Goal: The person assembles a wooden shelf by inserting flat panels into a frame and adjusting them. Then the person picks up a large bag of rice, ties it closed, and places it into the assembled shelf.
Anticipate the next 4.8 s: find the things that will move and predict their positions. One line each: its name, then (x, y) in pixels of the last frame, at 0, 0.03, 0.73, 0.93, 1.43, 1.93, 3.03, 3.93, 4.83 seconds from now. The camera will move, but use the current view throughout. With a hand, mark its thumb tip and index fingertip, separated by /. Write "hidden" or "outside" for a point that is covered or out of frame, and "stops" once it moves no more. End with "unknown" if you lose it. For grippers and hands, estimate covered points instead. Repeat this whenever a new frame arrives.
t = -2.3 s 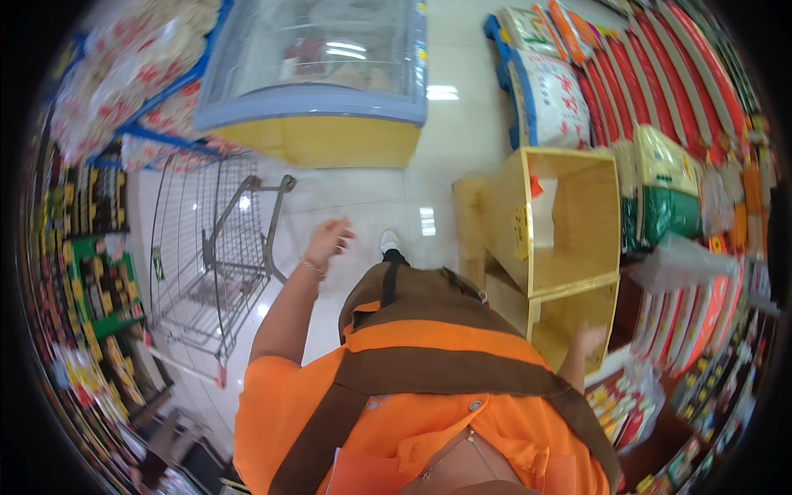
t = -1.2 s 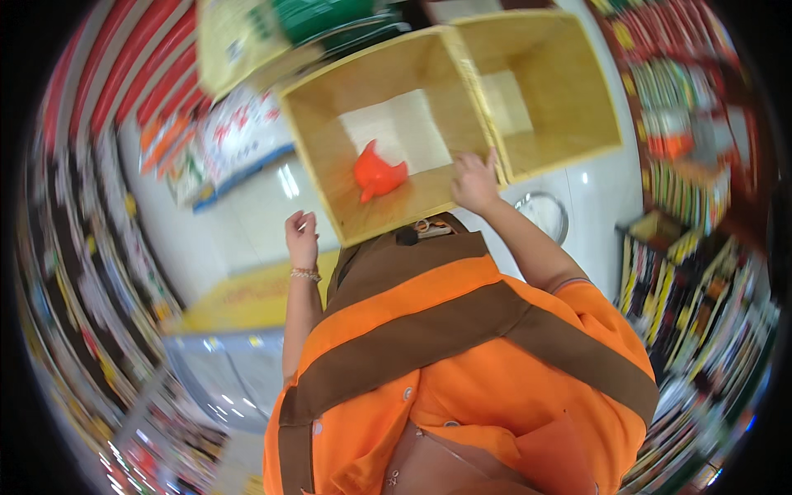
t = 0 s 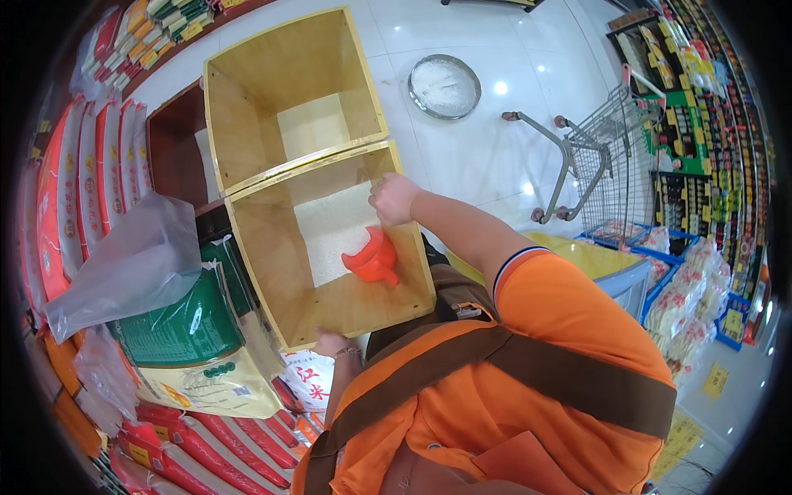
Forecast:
white rice sack with red characters: (309, 377) (309, 377) (309, 377) (309, 377) (309, 377) (309, 377) (317, 373) (359, 375) (382, 423)
light wooden rice bin with red scoop: (332, 245) (331, 245) (325, 233) (357, 240) stops
left hand: (310, 325)/(316, 327) (312, 324)/(317, 327) (330, 368)/(336, 358) (368, 412)/(374, 410) (387, 432)/(394, 429) (383, 434)/(390, 434) (337, 386)/(327, 396) (396, 386)/(416, 378) (424, 432)/(431, 427)
right hand: (384, 211)/(387, 207) (383, 209)/(386, 205) (396, 314)/(392, 290) (397, 310)/(393, 282) (407, 289)/(396, 265) (365, 345)/(354, 334) (323, 317)/(335, 310) (397, 370)/(407, 364) (385, 409)/(391, 403)

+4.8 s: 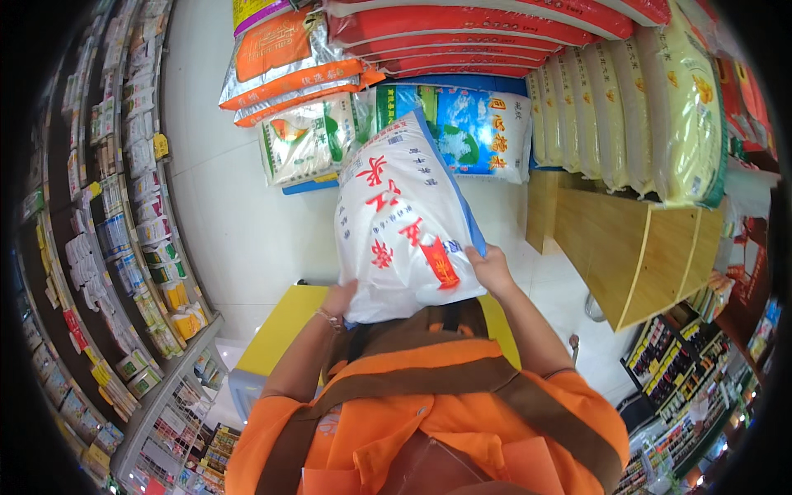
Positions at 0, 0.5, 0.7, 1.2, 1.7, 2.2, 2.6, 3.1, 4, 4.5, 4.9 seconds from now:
white rice sack with red characters: (402, 223) (354, 270) (332, 272) (304, 203) (324, 239) (341, 250) (325, 191) stops
blue landscape-print rice sack: (468, 130) (468, 130) (468, 130) (468, 130) (468, 130) (468, 130) (468, 130) (468, 130) (468, 130) (414, 170) (410, 168)
left hand: (357, 282)/(354, 287) (313, 315)/(322, 319) (288, 300)/(296, 304) (260, 208)/(269, 206) (291, 279)/(291, 281) (298, 286)/(300, 292) (266, 185)/(269, 183) (274, 202)/(287, 215) (427, 211)/(424, 217) (410, 207)/(407, 212) (458, 251)/(454, 249)
right hand: (468, 247)/(467, 254) (397, 274)/(404, 281) (382, 274)/(391, 280) (330, 189)/(332, 192) (337, 257)/(355, 263) (369, 261)/(381, 268) (329, 148)/(334, 152) (461, 239)/(465, 238) (525, 192)/(531, 198) (523, 164)/(519, 164) (523, 167)/(518, 170)

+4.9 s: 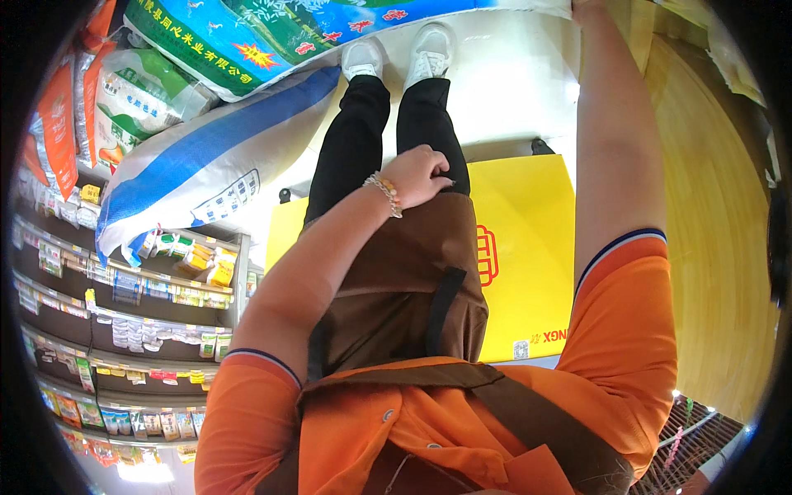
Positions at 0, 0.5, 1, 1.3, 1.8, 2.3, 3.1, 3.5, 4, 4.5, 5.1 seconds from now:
blue landscape-print rice sack: (309, 27) outside outside outside (388, 20) (351, 255) (373, 168) (376, 346) (272, 473) (278, 461) (300, 455)
white stitching string: hidden hidden hidden hidden hidden hidden hidden hidden (269, 377) (251, 384) (244, 395)
left hand: (444, 176)/(438, 167) (420, 110)/(431, 124) (470, 59)/(495, 51) (455, 46)/(485, 24) (418, 127)/(444, 100) (262, 326)/(281, 290) (213, 228)/(248, 206) (232, 297)/(288, 265) (260, 376)/(259, 363) (260, 387)/(252, 366) (250, 388)/(254, 374)
right hand: outside (546, 8)/(525, 28) outside unknown

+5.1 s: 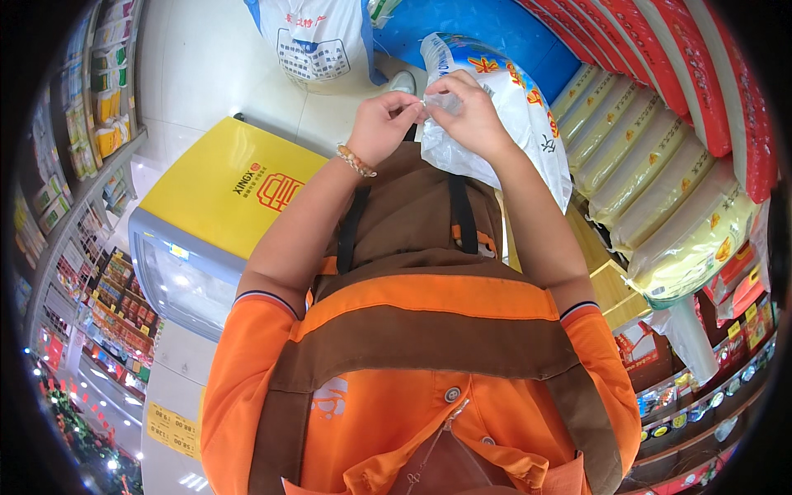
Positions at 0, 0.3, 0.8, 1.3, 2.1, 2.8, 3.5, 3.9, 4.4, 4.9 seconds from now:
left hand: (418, 107)/(422, 107) (421, 108)/(423, 106) (422, 106)/(424, 105) (421, 105)/(422, 106) (422, 106)/(422, 105) (423, 103)/(423, 106) (408, 110)/(404, 110) (428, 109)/(426, 107) stops

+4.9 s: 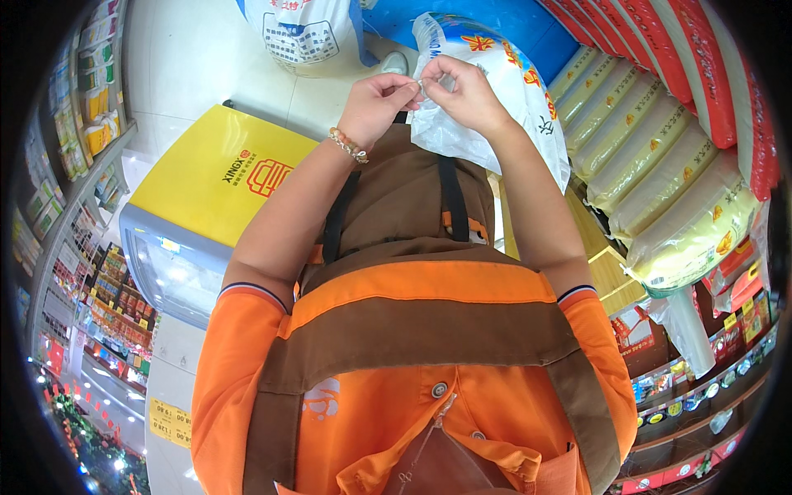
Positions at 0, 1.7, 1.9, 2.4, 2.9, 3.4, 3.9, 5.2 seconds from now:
blue landscape-print rice sack: (500, 97) (485, 105) stops
white stitching string: (420, 83) (412, 82) (416, 87) (402, 82) (442, 63) (442, 89) (588, 168) (610, 227)
left hand: (415, 85)/(420, 88) (392, 91)/(395, 93) (400, 119)/(403, 124) (405, 126)/(408, 137) (403, 69)/(409, 70) (416, 105)/(404, 126) (405, 211)/(384, 208) (391, 197)/(380, 207)
right hand: (425, 85)/(428, 80) (428, 66)/(426, 69) (418, 46)/(411, 48) (396, 35)/(387, 33) (462, 37)/(462, 59) (472, 77)/(496, 85) (746, 246)/(741, 253) (719, 291)/(712, 300)

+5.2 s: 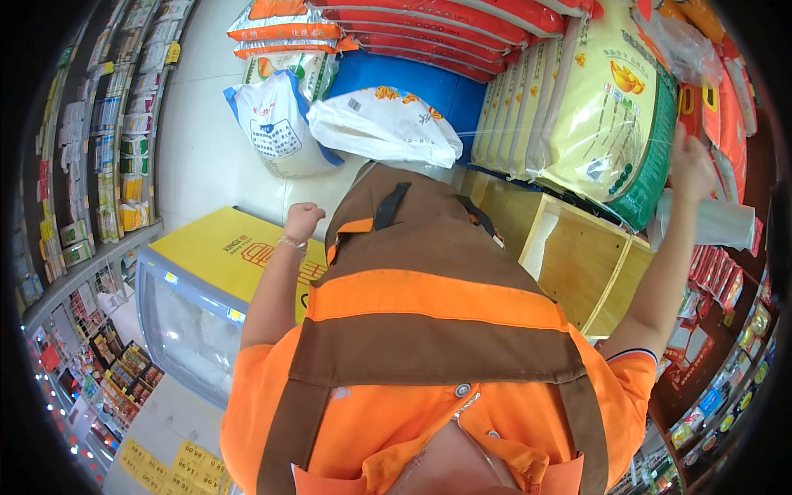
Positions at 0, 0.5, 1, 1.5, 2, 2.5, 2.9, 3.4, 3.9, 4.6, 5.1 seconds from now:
white stitching string: (476, 134) (470, 161) (481, 167) (466, 145) (443, 156) (459, 141) (482, 133) (497, 127) (514, 107) (472, 53) (425, 46)
left hand: (323, 212)/(316, 221) (264, 228)/(264, 231) (265, 216)/(264, 220) (317, 206)/(312, 195) (432, 180)/(427, 190) (437, 194)/(418, 203) (465, 207)/(440, 208) (468, 187)/(442, 190) (515, 125)/(498, 125) outside/(474, 33) outside

